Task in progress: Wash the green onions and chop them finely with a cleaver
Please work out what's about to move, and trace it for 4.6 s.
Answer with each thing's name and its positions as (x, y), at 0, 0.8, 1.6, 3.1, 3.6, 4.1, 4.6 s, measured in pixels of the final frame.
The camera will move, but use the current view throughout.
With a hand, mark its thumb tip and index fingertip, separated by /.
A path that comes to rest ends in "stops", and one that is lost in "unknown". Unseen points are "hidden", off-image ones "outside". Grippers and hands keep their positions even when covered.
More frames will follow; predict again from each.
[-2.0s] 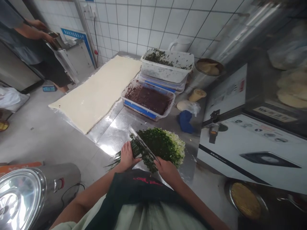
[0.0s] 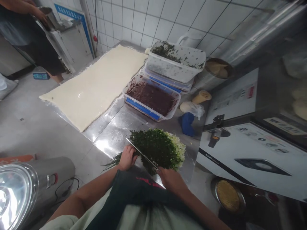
steel cleaver: (141, 153) (140, 152) (139, 154) hidden (133, 140) (136, 150) (126, 136)
bunch of green onions: (121, 158) (120, 159) (119, 160) (120, 161) (119, 157) (116, 156) (116, 156)
left hand: (137, 156)/(137, 152) (136, 156)/(136, 153) (134, 156)/(135, 154) (135, 156)/(136, 155) (134, 155)/(133, 150) (131, 152)/(131, 150) (131, 150)/(132, 150)

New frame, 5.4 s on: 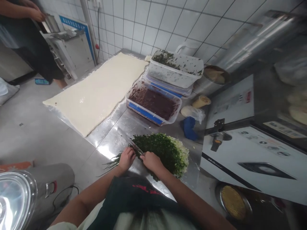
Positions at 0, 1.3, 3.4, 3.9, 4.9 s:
steel cleaver: (131, 142) (131, 144) (135, 145) (136, 151) (132, 145)
right hand: (142, 156)/(144, 158) (144, 161)/(146, 161) (144, 155)/(145, 156) (148, 167)/(151, 169) (144, 160)/(147, 162)

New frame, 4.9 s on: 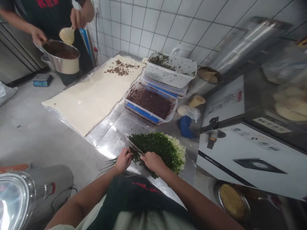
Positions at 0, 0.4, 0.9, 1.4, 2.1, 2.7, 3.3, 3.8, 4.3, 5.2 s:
steel cleaver: (130, 143) (126, 143) (127, 145) (127, 146) (123, 144) (127, 151) (128, 151) (140, 146) (143, 145) (136, 151)
bunch of green onions: (118, 162) (116, 161) (116, 161) (115, 162) (116, 162) (115, 163) (117, 164) (120, 154) (122, 156) (123, 156)
left hand: (132, 155)/(134, 154) (132, 156)/(133, 156) (130, 156)/(132, 156) (130, 158)/(131, 156) (129, 158)/(131, 158) (127, 157)/(128, 158) (129, 160)/(131, 159) (132, 156)/(134, 156) (132, 154)/(132, 150) (131, 153)/(132, 152)
right hand: (142, 156)/(146, 159) (138, 157)/(141, 160) (138, 159)/(141, 161) (139, 160)/(142, 161) (135, 158)/(138, 160) (139, 164)/(142, 166) (142, 167)/(142, 168) (148, 164)/(147, 170) (150, 164)/(149, 172) (150, 169)/(150, 172)

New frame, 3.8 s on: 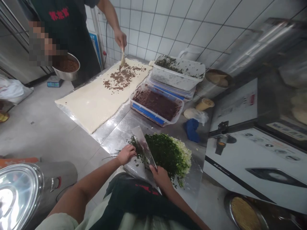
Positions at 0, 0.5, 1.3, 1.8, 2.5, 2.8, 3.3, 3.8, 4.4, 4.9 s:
steel cleaver: (144, 146) (147, 146) (140, 151) (131, 142) (133, 146) (130, 146) (132, 149) (141, 139) (149, 149) (138, 151)
left hand: (136, 155)/(138, 155) (136, 153)/(137, 150) (135, 153)/(136, 151) (136, 154)/(137, 154) (134, 156)/(136, 154) (133, 155)/(134, 156) (133, 158)/(135, 156) (133, 151)/(135, 150) (138, 155)/(132, 145) (131, 155)/(133, 151)
right hand: (152, 164)/(151, 170) (154, 165)/(152, 172) (153, 169)/(154, 173) (140, 154)/(142, 158) (144, 160)/(148, 164) (142, 160)/(145, 163) (142, 162)/(144, 165) (149, 157)/(150, 161) (159, 169)/(158, 173) (152, 169)/(152, 172)

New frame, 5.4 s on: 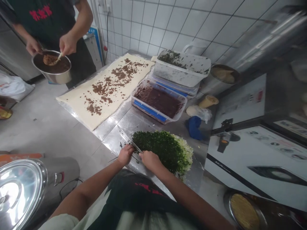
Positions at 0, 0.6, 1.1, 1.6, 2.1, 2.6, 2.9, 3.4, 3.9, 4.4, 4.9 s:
steel cleaver: (130, 140) (131, 147) (127, 141) (130, 148) (126, 143) (126, 147) (126, 147) (145, 141) (151, 146) (147, 148) (151, 146)
bunch of green onions: (127, 151) (127, 152) (126, 151) (125, 152) (124, 153) (123, 152) (124, 154) (127, 143) (126, 146) (126, 147) (127, 139)
left hand: (134, 152)/(136, 152) (133, 152)/(134, 152) (132, 153)/(134, 152) (131, 154)/(133, 153) (130, 155)/(133, 154) (129, 154)/(130, 153) (129, 157)/(131, 155) (130, 145)/(132, 146) (128, 146)/(130, 144) (128, 149)/(132, 147) (135, 137)/(128, 133)
right hand: (141, 155)/(144, 157) (142, 158)/(145, 161) (140, 156)/(142, 159) (140, 160)/(143, 163) (138, 157)/(140, 159) (136, 159)/(138, 161) (136, 160)/(139, 162) (153, 159)/(153, 162) (159, 166)/(158, 169) (157, 166)/(156, 170) (161, 167)/(160, 172)

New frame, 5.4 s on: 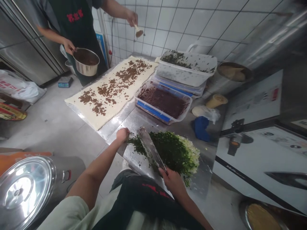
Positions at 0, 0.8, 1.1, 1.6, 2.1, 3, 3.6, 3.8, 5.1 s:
steel cleaver: (151, 148) (138, 146) (131, 141) (129, 138) (131, 142) (129, 136) (128, 137) (133, 137) (128, 139)
bunch of green onions: (126, 135) (130, 146) (131, 147) (131, 146) (129, 146) stops
left hand: (128, 134)/(128, 133) (132, 146)/(134, 145) (132, 145)/(134, 146) (133, 147)/(135, 147) (132, 146)/(133, 147) (131, 146)/(132, 148) stops
right hand: (161, 168)/(160, 171) (148, 160)/(151, 162) (142, 154)/(145, 156) (142, 151)/(144, 153) (140, 153)/(143, 155) (139, 151)/(142, 153) (138, 151)/(140, 153) (141, 149)/(144, 152) (139, 153)/(141, 154)

